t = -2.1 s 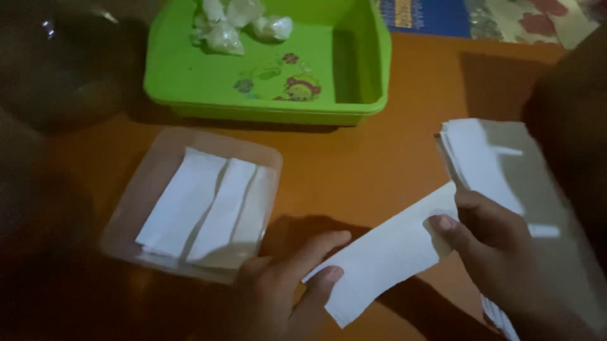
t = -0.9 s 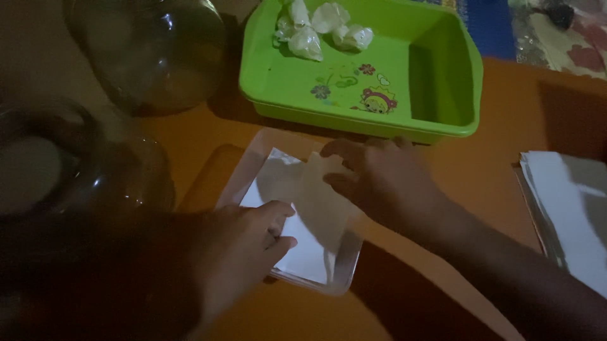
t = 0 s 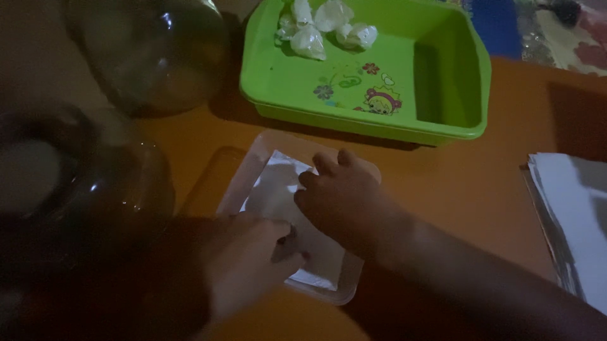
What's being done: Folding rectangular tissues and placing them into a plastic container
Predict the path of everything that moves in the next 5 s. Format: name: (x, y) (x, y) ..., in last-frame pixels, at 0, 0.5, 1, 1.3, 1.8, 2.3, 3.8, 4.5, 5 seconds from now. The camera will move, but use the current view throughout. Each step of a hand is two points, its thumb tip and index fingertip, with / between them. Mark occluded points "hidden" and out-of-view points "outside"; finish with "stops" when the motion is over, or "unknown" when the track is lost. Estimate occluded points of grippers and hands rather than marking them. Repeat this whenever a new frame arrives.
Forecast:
folded white tissue: (318, 242) (320, 240) (318, 237) (316, 238) (325, 231) (333, 230) stops
left hand: (305, 258)/(281, 260) (294, 250)/(274, 265) (331, 289)/(298, 281) (335, 323)/(314, 306) (330, 296)/(325, 298) outside/(378, 305) (478, 297)/(434, 302) (478, 293)/(436, 300) (483, 296)/(439, 303)
right hand: (315, 204)/(313, 202) (319, 194)/(311, 196) (325, 204)/(321, 202) (324, 219)/(321, 209) (363, 237)/(347, 230) (519, 274)/(491, 280) (522, 299)/(505, 294) (524, 299)/(508, 297) (529, 298)/(512, 295)

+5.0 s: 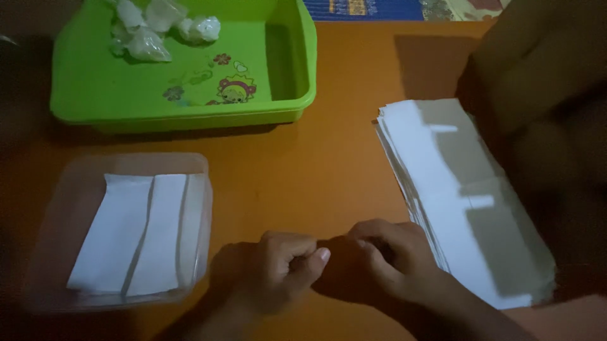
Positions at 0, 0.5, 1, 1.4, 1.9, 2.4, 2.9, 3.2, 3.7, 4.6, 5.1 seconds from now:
creased white rectangular tissue: (462, 197) (462, 197) (462, 197) (462, 197) (462, 197) (457, 192) (450, 197) (459, 194) (465, 185) (456, 185) (459, 184)
left hand: (325, 253)/(295, 271) (370, 273)/(333, 288) (435, 239)/(393, 259) (447, 216)/(445, 206) (428, 214)/(438, 193) (427, 208)/(441, 195) (423, 211)/(442, 199) (418, 207)/(442, 200) (437, 196)/(444, 191) (413, 190)/(380, 185) (406, 172)/(411, 188)
right hand: (364, 242)/(353, 244) (380, 260)/(364, 246) (502, 237)/(490, 222) (574, 186)/(552, 181) (503, 187)/(495, 170) (500, 189)/(487, 176) (496, 189)/(489, 173) (509, 186)/(498, 178) (515, 189)/(505, 166) (496, 197)/(487, 200) (498, 185)/(481, 170)

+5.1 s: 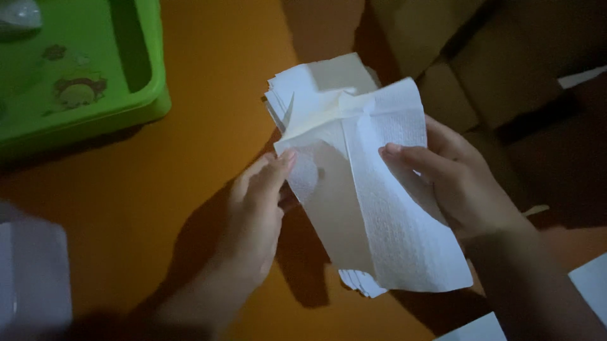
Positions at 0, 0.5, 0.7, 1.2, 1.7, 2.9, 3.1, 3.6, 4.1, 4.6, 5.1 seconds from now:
creased white rectangular tissue: (349, 156) (259, 172) (240, 201) (207, 220) (212, 225) (241, 271) (234, 269) (215, 265) (227, 272) stops
left hand: (284, 156)/(300, 171) (149, 202)/(181, 145) (157, 230)/(175, 184) (161, 235)/(159, 224) (165, 242)/(169, 220) (130, 249)/(149, 253) (126, 244)/(143, 249) (107, 228)/(137, 213) (147, 231)/(131, 210) (150, 234)/(138, 212) (166, 254)/(154, 231)
right hand: (389, 149)/(376, 132) (333, 211)/(328, 142) (297, 233)/(292, 192) (236, 231)/(228, 197) (239, 216)/(229, 199) (270, 204)/(264, 211) (270, 197)/(262, 206) (258, 188)/(247, 180) (268, 205)/(271, 178) (274, 189)/(275, 173) (259, 203)/(244, 185)

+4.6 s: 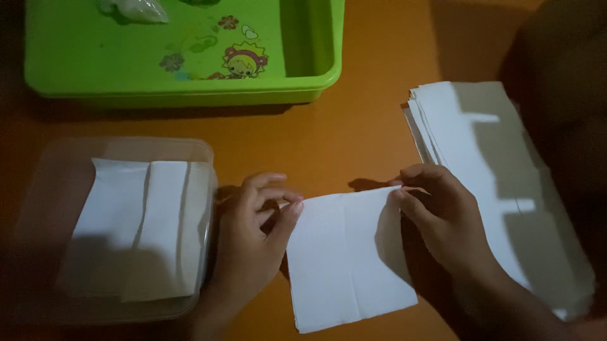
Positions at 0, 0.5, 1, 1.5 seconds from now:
left hand: (298, 205)/(286, 182) (308, 227)/(305, 204) (299, 230)/(295, 226) (288, 235)/(294, 225)
right hand: (398, 194)/(405, 179) (389, 204)/(384, 184) (357, 238)/(346, 214) (334, 248)/(327, 212)

